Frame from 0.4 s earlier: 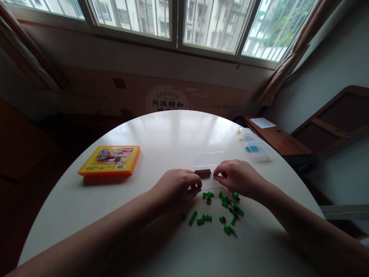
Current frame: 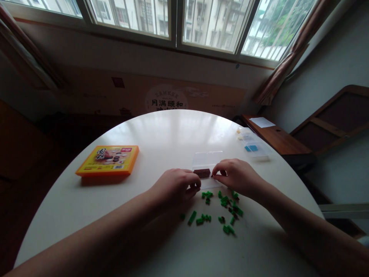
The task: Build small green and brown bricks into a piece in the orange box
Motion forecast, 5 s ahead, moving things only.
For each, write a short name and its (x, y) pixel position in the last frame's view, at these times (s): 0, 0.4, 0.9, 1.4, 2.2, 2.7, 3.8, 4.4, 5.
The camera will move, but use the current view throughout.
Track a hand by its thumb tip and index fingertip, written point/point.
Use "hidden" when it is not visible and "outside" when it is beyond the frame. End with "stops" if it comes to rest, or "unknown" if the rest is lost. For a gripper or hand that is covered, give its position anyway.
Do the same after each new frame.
right hand: (216, 176)/(213, 178) (214, 175)/(212, 177) (214, 174)/(212, 175) (214, 174)/(213, 175) (217, 177)/(211, 178) (215, 180)/(208, 180) (217, 181)/(211, 183) (217, 181)/(211, 182) (242, 179)/(238, 183)

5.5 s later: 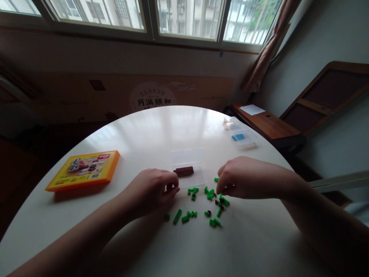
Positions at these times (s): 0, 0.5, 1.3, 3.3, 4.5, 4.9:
small brown brick: hidden hidden hidden (217, 193) (199, 206) (192, 193)
left hand: (176, 188)/(173, 192) (180, 191)/(185, 191) (178, 188)/(181, 191) (177, 189)/(180, 193) (190, 216)/(201, 212) (186, 205)/(195, 199)
right hand: (229, 190)/(222, 201) (233, 194)/(226, 201) (233, 200)/(229, 206) (231, 194)/(231, 201) (204, 216)/(198, 209) (195, 203)/(191, 197)

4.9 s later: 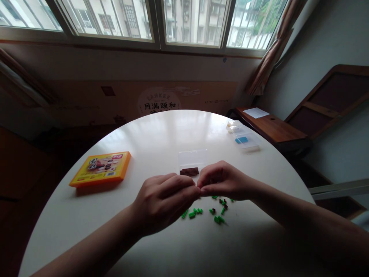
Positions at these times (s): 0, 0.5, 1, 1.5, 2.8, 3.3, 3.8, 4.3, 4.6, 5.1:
small brown brick: (199, 189) (195, 187) (193, 188) (201, 171) (199, 175) (198, 174) (198, 174) (197, 174) hidden hidden
left hand: (194, 199)/(202, 194) (192, 191)/(194, 188) (192, 193)/(192, 192) (184, 179)/(183, 180) (188, 186)/(183, 185) (187, 187)/(183, 185) (187, 187)/(184, 185) (187, 187)/(184, 185) (187, 188)/(185, 185) (184, 181)/(182, 185)
right hand: (201, 197)/(198, 193) (199, 191)/(196, 187) (198, 192)/(195, 190) (204, 173)/(202, 176) (202, 174)/(202, 178) (201, 174)/(200, 177) (201, 174)/(200, 176) (200, 174)/(199, 176) (202, 173)/(201, 174) (210, 194)/(212, 201)

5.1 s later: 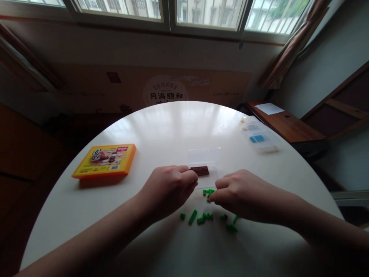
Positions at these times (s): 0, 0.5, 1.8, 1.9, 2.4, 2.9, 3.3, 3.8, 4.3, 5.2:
small brown brick: (209, 200) (215, 202) (211, 169) (211, 170) (211, 170) (212, 174) (212, 174) (212, 171) (210, 170) (209, 169)
left hand: (194, 182)/(192, 186) (193, 178)/(191, 183) (195, 190)/(194, 190) (195, 190)/(194, 190) (194, 189)/(193, 191) (194, 189)/(192, 193) (194, 189)/(191, 193) (194, 190)/(191, 195) stops
right hand: (223, 199)/(225, 207) (226, 200)/(233, 208) (214, 171)/(212, 172) (214, 171)/(212, 172) (213, 169)/(214, 171) (213, 173)/(218, 177) (216, 172)/(212, 172) (215, 169)/(214, 171) (214, 171)/(210, 172) (213, 170)/(209, 172)

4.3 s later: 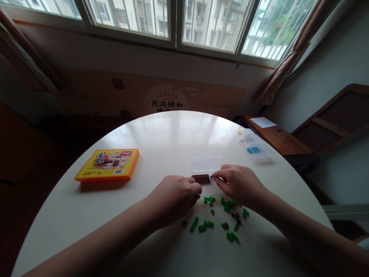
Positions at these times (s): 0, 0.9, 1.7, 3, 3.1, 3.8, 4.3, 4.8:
small brown brick: hidden hidden (241, 202) (233, 185) (226, 182) (217, 190) stops
left hand: (196, 194)/(191, 201) (196, 194)/(191, 201) (200, 196)/(198, 200) (201, 193)/(199, 197) (200, 193)/(199, 197) (201, 195)/(198, 200) (200, 196)/(198, 201) (198, 196)/(200, 199)
right hand: (216, 179)/(211, 179) (215, 178)/(210, 179) (253, 200)/(246, 210) (240, 186)/(240, 193) (233, 183)/(229, 187) (220, 182)/(219, 188) (220, 188)/(218, 191) (219, 189)/(217, 192)

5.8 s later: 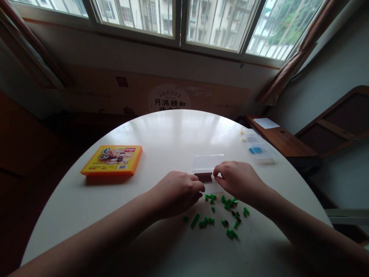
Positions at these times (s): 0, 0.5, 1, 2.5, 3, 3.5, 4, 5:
right hand: (218, 176)/(216, 179) (218, 176)/(216, 179) (218, 177)/(218, 182) (217, 174)/(216, 177) (216, 175)/(216, 178) (215, 174)/(216, 177) (215, 174)/(215, 176) (243, 199)/(250, 211)

